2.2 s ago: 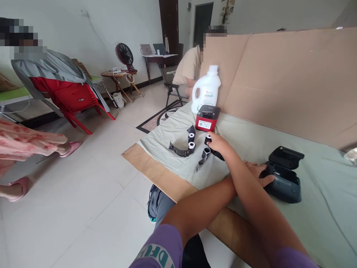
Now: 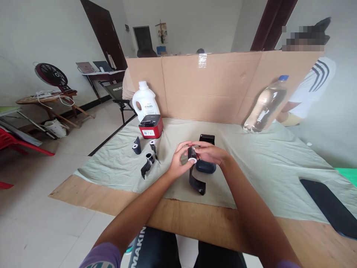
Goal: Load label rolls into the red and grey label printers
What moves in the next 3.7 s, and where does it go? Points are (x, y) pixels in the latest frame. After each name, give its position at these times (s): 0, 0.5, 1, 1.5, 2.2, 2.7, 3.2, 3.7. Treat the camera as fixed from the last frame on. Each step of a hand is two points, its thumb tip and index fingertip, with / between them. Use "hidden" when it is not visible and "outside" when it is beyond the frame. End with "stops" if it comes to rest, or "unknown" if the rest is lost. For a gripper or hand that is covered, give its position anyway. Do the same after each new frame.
grey label printer: (206, 161) (206, 161) (206, 161) (205, 157) (204, 157) (205, 159) (204, 159) (231, 142)
black label roll: (192, 156) (189, 154) (204, 151) (204, 155) hidden hidden hidden hidden
left hand: (195, 158)/(194, 149) (196, 158)/(189, 151) (203, 164)/(199, 155) (208, 171)/(207, 162) (209, 178)/(208, 178) (209, 179)/(209, 178) (205, 174)/(208, 175) (210, 191)/(217, 189)
right hand: (194, 150)/(190, 148) (193, 156)/(193, 149) (211, 150)/(207, 146) (209, 150)/(205, 150) (208, 152)/(205, 146) (206, 154)/(206, 148) (197, 157)/(206, 150) (226, 141)/(233, 132)

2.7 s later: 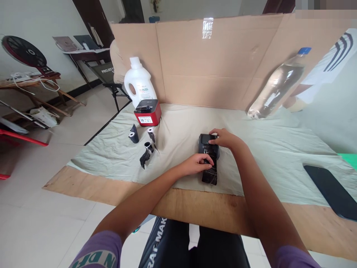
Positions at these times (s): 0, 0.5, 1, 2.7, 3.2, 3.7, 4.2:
grey label printer: (209, 147) (207, 147) (236, 129) (273, 128) stops
red label printer: (148, 113) (148, 113) (148, 113) (148, 111) (198, 127) (202, 141) (202, 142)
left hand: (213, 167)/(213, 167) (210, 163)/(212, 163) (214, 180)/(222, 177) (140, 108)/(143, 112) (187, 134)/(183, 120) (192, 149)/(187, 134) (193, 149)/(188, 135)
right hand: (209, 142)/(209, 135) (200, 145)/(209, 138) (232, 127)/(239, 118) (145, 118)/(159, 103) (194, 144)/(216, 114) (198, 157)/(219, 131) (198, 158)/(219, 133)

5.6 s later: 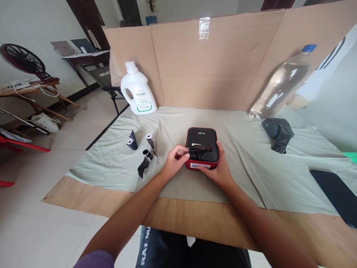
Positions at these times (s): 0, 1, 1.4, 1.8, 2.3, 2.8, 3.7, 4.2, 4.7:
black label roll: (150, 140) (150, 140) (150, 140) (150, 140) (150, 140) (150, 140) (150, 140) (147, 139) (162, 131)
black label roll: hidden hidden hidden (200, 141) (200, 143) (198, 134) (154, 128) (157, 129) (157, 129)
left hand: (190, 154)/(187, 154) (191, 150)/(181, 155) (186, 150)/(190, 148) (186, 149)/(194, 142) (185, 150)/(191, 144) (177, 146)/(180, 138) (177, 140)/(183, 139) unknown
right hand: (198, 167)/(216, 140) (198, 167)/(218, 139) (214, 158)/(216, 138) (214, 125)/(211, 126) (200, 145)/(197, 146) (199, 138)/(198, 133) (154, 128)/(155, 124) (147, 142)/(143, 138) (161, 130)/(162, 124)

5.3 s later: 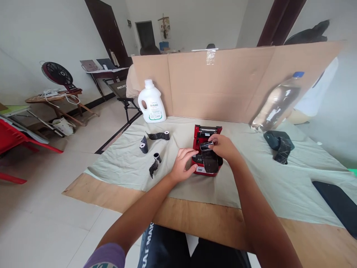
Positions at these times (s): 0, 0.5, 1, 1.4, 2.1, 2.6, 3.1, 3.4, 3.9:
left hand: (197, 164)/(199, 153) (203, 166)/(208, 162) (202, 166)/(208, 165) (203, 165)/(205, 159) (196, 159)/(196, 149) (196, 159)/(197, 150) (196, 159)/(193, 147) stops
right hand: (210, 146)/(208, 142) (209, 150)/(205, 148) (221, 130)/(218, 131) (219, 151)/(220, 139) (221, 150)/(217, 140) (219, 152)/(216, 140) (219, 151)/(217, 141) stops

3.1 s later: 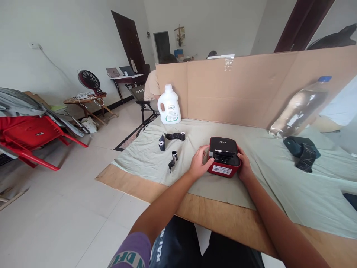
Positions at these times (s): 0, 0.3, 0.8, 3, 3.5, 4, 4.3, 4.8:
red label printer: (224, 157) (224, 157) (225, 158) (222, 156) (190, 114) (177, 119) (177, 117) (177, 124)
left hand: (213, 159)/(210, 147) (213, 159)/(209, 147) (215, 159)/(211, 145) (210, 155)/(214, 145) (179, 112)/(183, 109) (169, 115)/(171, 113) (169, 116)/(171, 111) (171, 120)/(172, 116)
right hand: (236, 153)/(233, 144) (236, 153)/(234, 144) (237, 152)/(234, 145) (223, 167)/(230, 158) (191, 122)/(196, 111) (179, 124)/(180, 119) (179, 122)/(181, 117) (180, 128)/(181, 123)

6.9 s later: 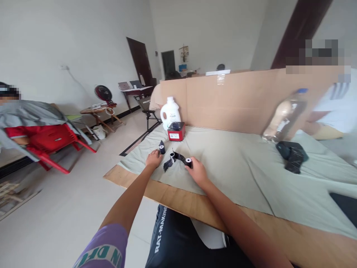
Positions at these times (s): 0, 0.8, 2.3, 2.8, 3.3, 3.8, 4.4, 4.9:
grey label printer: (291, 152) (287, 151) (218, 152) (216, 154) (217, 156) (217, 156) (218, 155) (218, 150)
left hand: (160, 155)/(159, 151) (159, 155)/(158, 151) (159, 155)/(157, 151) (204, 150)/(205, 146) (212, 151)/(213, 149) (212, 151)/(212, 154) (213, 153)/(212, 150) (213, 153)/(211, 149)
right hand: (185, 166)/(187, 162) (285, 149)/(311, 149) (211, 158)/(227, 152) (225, 151)/(225, 147) (222, 153)/(222, 151) (221, 153)/(222, 152) (226, 148)/(225, 145) (222, 150)/(220, 149)

